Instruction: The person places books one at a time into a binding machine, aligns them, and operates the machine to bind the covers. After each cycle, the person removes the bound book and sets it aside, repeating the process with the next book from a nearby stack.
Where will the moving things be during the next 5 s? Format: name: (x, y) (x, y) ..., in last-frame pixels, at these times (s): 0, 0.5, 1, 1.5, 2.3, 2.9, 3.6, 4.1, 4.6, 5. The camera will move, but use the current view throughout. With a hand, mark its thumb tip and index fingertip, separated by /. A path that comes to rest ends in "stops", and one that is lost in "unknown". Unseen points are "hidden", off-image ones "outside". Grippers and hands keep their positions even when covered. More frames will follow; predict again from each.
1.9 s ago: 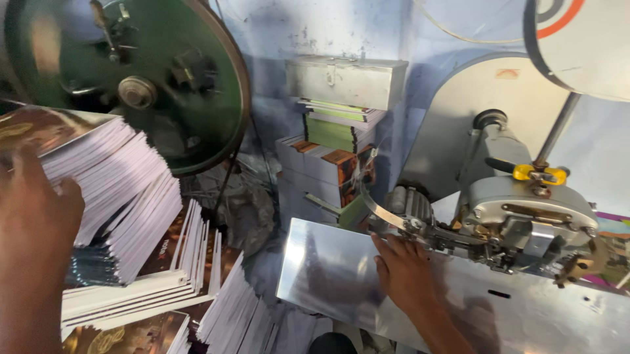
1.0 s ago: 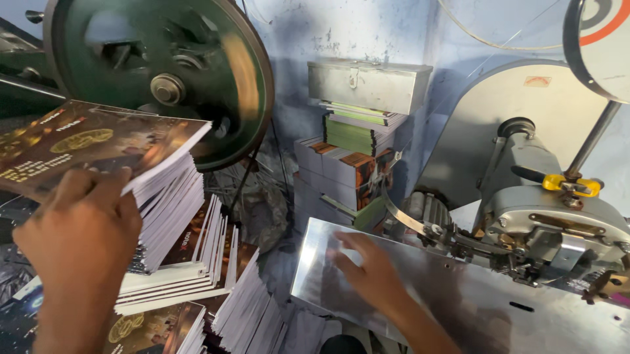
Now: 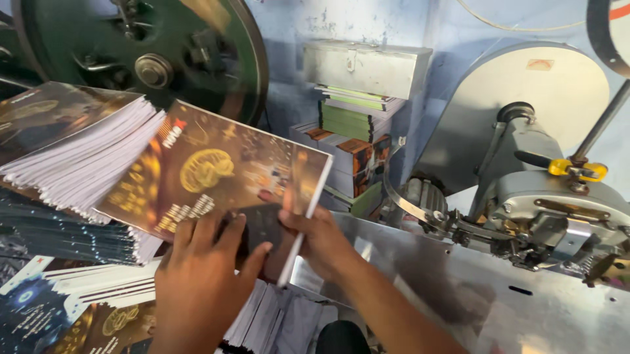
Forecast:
brown noteX notebook: (222, 189) (325, 267) (389, 291) (402, 306) (415, 325) (412, 321) (374, 290) (343, 264) (304, 235) (286, 233)
left hand: (265, 249)/(240, 221) (323, 229)/(316, 173) (381, 252)/(388, 220) (397, 269)/(400, 245) (404, 288)/(407, 271) (338, 274)/(337, 269) (306, 306)/(310, 282) (266, 289)/(273, 269) (171, 248)/(231, 241) (198, 255)/(201, 240)
right hand: (284, 212)/(275, 193) (387, 278)/(371, 255) (451, 310)/(434, 288) (463, 326)/(452, 298) (476, 338)/(474, 312) (477, 347)/(466, 315) (458, 291)/(445, 267) (443, 320)/(426, 293) (387, 293)/(372, 281) (351, 284)/(339, 271)

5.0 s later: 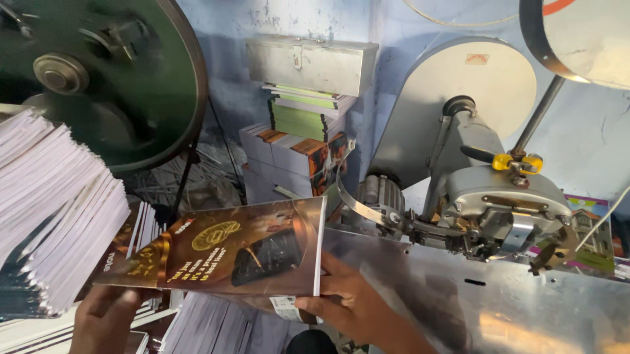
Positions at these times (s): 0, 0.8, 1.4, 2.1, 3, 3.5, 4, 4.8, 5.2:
brown noteX notebook: (234, 252) (296, 274) (334, 286) (395, 298) (431, 303) (432, 302) (444, 307) (480, 314) (484, 314)
left hand: (136, 286)/(139, 268) (249, 231)/(245, 229) (288, 237)/(270, 215) (343, 250)/(322, 228) (376, 256)/(365, 233) (377, 257)/(366, 234) (386, 266)/(381, 239) (418, 272)/(415, 249) (420, 276)/(417, 254)
right hand: (304, 305)/(292, 290) (353, 253)/(353, 263) (392, 263)/(406, 287) (460, 276)/(463, 287) (497, 291)/(503, 256) (499, 292)/(507, 259) (498, 290)/(516, 257) stops

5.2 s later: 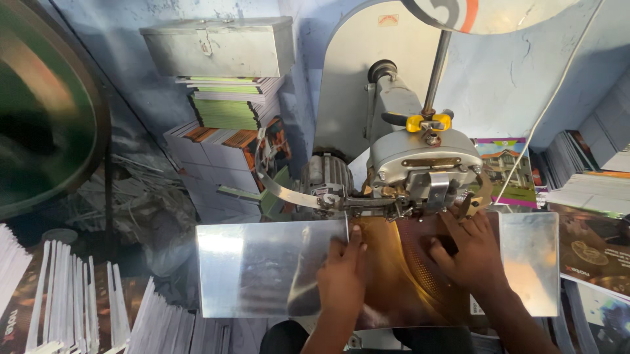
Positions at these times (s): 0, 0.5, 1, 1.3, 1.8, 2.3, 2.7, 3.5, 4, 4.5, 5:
brown noteX notebook: (423, 270) (457, 270) (474, 269) (477, 271) (489, 274) (571, 272) outside outside (625, 252) outside (624, 288)
left hand: (363, 248)/(357, 227) (393, 253)/(390, 228) (407, 257)/(404, 228) (408, 257)/(404, 229) (416, 278)/(408, 232) (492, 316)/(483, 275) (626, 347)/(558, 265) (511, 245)/(524, 250) (504, 229)/(509, 218) (487, 280)/(487, 265) (437, 271)/(436, 259)
right hand: (433, 243)/(445, 212) (430, 246)/(430, 215) (442, 240)/(446, 212) (444, 242)/(445, 214) (466, 254)/(467, 234) (540, 253)/(545, 226) (613, 281)/outside (604, 329)/outside outside/(627, 326) outside (618, 345)/outside

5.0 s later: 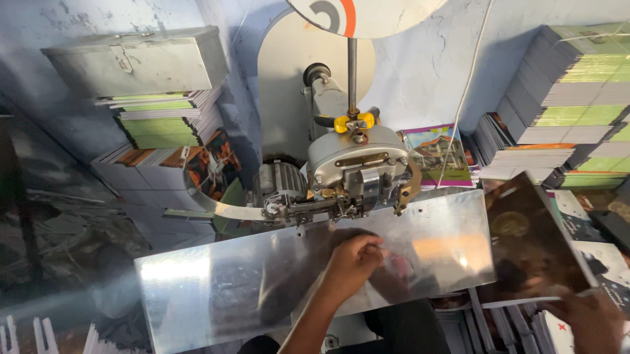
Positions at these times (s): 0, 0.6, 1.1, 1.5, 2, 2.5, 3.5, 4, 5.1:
brown noteX notebook: (532, 241) (517, 215) (517, 215) (517, 215) hidden hidden hidden hidden hidden
brown noteX notebook: hidden hidden hidden hidden hidden outside outside outside (110, 306)
left hand: (381, 255)/(381, 244) (375, 255)/(379, 241) (363, 259)/(358, 234) (306, 266)/(290, 240) (184, 283)/(164, 262) outside outside outside (63, 253)/(23, 201)
right hand: (543, 289)/(555, 277) (515, 240)/(533, 245) (407, 244)/(415, 216) (333, 263)/(328, 242) (256, 257)/(241, 229) (250, 259)/(240, 229) (89, 318)/(103, 281) outside (210, 267)/(194, 252)

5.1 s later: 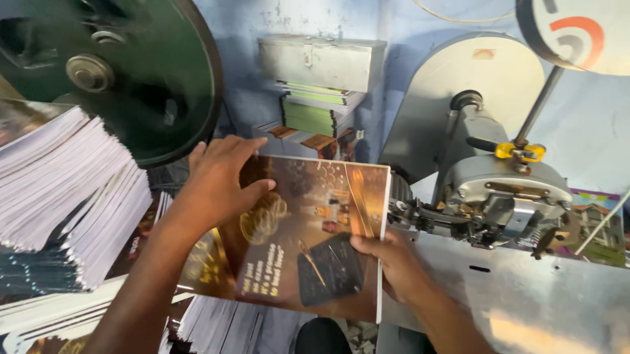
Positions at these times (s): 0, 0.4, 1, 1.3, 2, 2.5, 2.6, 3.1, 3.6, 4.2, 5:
brown noteX notebook: (290, 236) (333, 255) (351, 272) (338, 262) (278, 243) (266, 239) (257, 229) (277, 225) (304, 250) (336, 270) (401, 283)
left hand: (267, 186)/(260, 141) (306, 201)/(307, 180) (298, 226)/(290, 207) (261, 253)/(268, 238) (221, 276)/(222, 253) (186, 262)/(202, 256) (156, 242)/(192, 240) (198, 225)/(207, 222) (249, 224)/(251, 223) (286, 243)/(277, 209) (346, 255)/(339, 212)
right hand: (355, 240)/(338, 224) (397, 257)/(381, 246) (413, 273)/(399, 264) (403, 263)/(390, 255) (382, 249)/(363, 230) (346, 273)/(333, 257) (339, 269)/(325, 255) (329, 247)/(319, 238) (359, 239)/(354, 239) (394, 246)/(402, 266) (464, 257)/(469, 276)

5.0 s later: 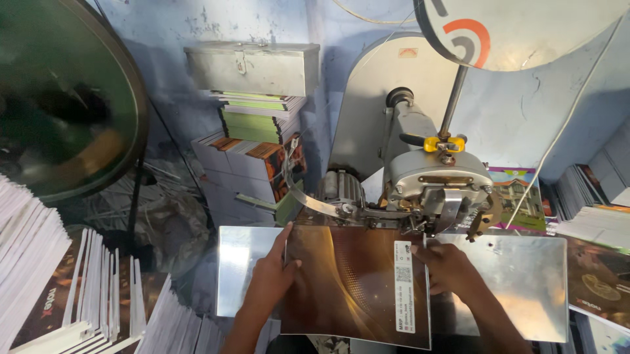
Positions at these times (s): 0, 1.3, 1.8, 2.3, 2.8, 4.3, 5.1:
brown noteX notebook: (356, 283) (378, 282) (380, 283) (418, 286) (425, 286) (477, 291) (483, 293)
left hand: (301, 263)/(288, 220) (323, 266)/(308, 219) (324, 268)/(311, 222) (356, 270)/(345, 226) (365, 273)/(355, 233) (414, 283)/(411, 247) (418, 290)/(413, 245)
right hand: (414, 247)/(421, 263) (439, 257)/(444, 229) (440, 258)/(444, 230) (436, 260)/(447, 231) (443, 260)/(458, 230) (456, 256)/(463, 231) (479, 269)/(482, 251)

